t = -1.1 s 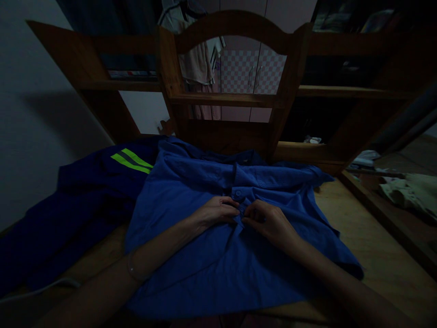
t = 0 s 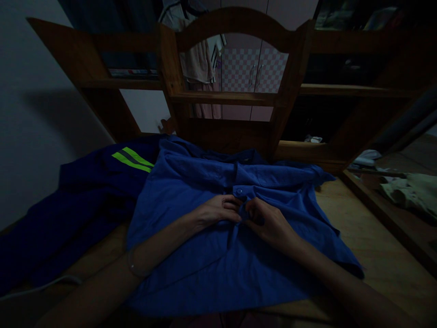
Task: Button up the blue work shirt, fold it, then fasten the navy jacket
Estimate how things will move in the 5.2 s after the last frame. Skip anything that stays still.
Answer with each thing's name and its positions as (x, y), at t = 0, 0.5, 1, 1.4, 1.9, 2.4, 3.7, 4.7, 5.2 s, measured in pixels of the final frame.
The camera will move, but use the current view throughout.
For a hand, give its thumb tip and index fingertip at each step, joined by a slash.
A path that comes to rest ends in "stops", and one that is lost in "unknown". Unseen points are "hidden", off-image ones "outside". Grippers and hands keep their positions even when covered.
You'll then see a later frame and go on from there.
left hand: (243, 222)/(245, 206) (246, 222)/(250, 208) (248, 218)/(251, 210) (248, 219)/(251, 212) (247, 220)/(249, 210) stops

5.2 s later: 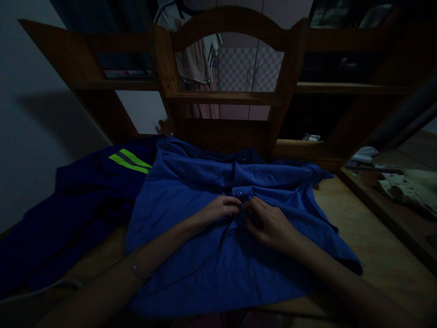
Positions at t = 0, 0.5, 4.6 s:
blue work shirt: (237, 230) (237, 229) (236, 247)
left hand: (241, 212)/(246, 212) (242, 210)/(245, 211) (238, 187)/(238, 177)
right hand: (251, 221)/(244, 211) (250, 221)/(245, 212) outside/(395, 306)

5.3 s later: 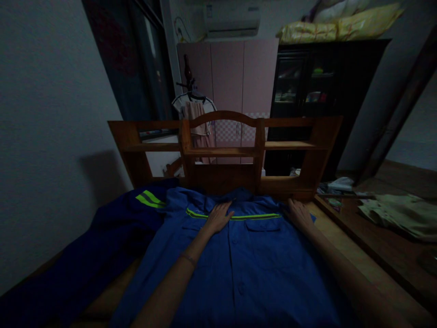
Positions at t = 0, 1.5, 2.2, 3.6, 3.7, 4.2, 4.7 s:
blue work shirt: (234, 260) (234, 273) (234, 258) stops
left hand: (233, 212)/(233, 202) (200, 205)/(197, 202) (220, 183)/(220, 188) (202, 207)/(202, 206) (202, 207)/(201, 206) (199, 197)/(205, 193) (213, 204)/(216, 203)
right hand: (286, 208)/(289, 202) (264, 208)/(259, 197) (260, 193)/(258, 190) (259, 204)/(262, 203) (259, 204)/(264, 205) (265, 206)/(274, 205) (264, 202)/(269, 197)

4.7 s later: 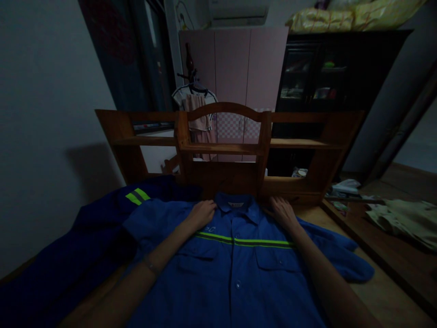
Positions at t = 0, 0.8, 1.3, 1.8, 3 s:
left hand: (210, 207)/(214, 205) (216, 209)/(214, 198) (218, 215)/(217, 204) (218, 212)/(215, 200) (215, 206)/(220, 194)
right hand: (266, 206)/(272, 200) (265, 210)/(265, 212) (265, 212)/(263, 212) (264, 212)/(260, 208) (250, 200)/(257, 199)

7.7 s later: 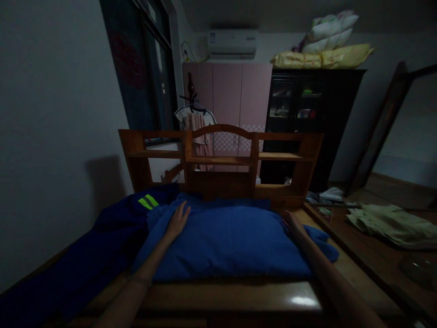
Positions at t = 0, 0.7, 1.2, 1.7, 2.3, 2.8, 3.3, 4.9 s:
blue work shirt: (231, 241) (233, 242) (232, 245) (233, 272) (230, 272) (227, 258) (233, 267) hidden
left hand: (191, 208)/(189, 202) (190, 272)/(196, 246) (130, 279)/(160, 265) (168, 290)/(176, 271) (199, 221)/(196, 214) (181, 200)/(177, 202) (219, 222)/(225, 213) unknown
right hand: (285, 208)/(280, 208) (282, 268)/(275, 244) unknown

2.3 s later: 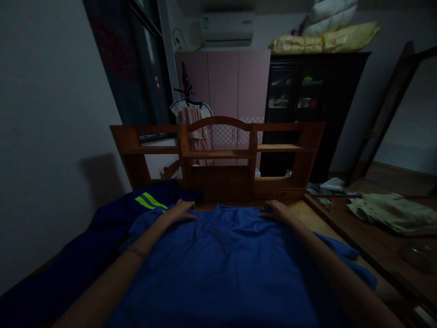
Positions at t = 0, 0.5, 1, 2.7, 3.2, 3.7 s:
blue work shirt: (231, 267) (227, 254) (233, 262) hidden (166, 264) (160, 260)
left hand: (198, 218)/(195, 211) (178, 198)/(175, 199) (218, 218)/(224, 209) unknown
right hand: (262, 214)/(265, 208) (277, 197)/(276, 195) (248, 221)/(244, 207) unknown

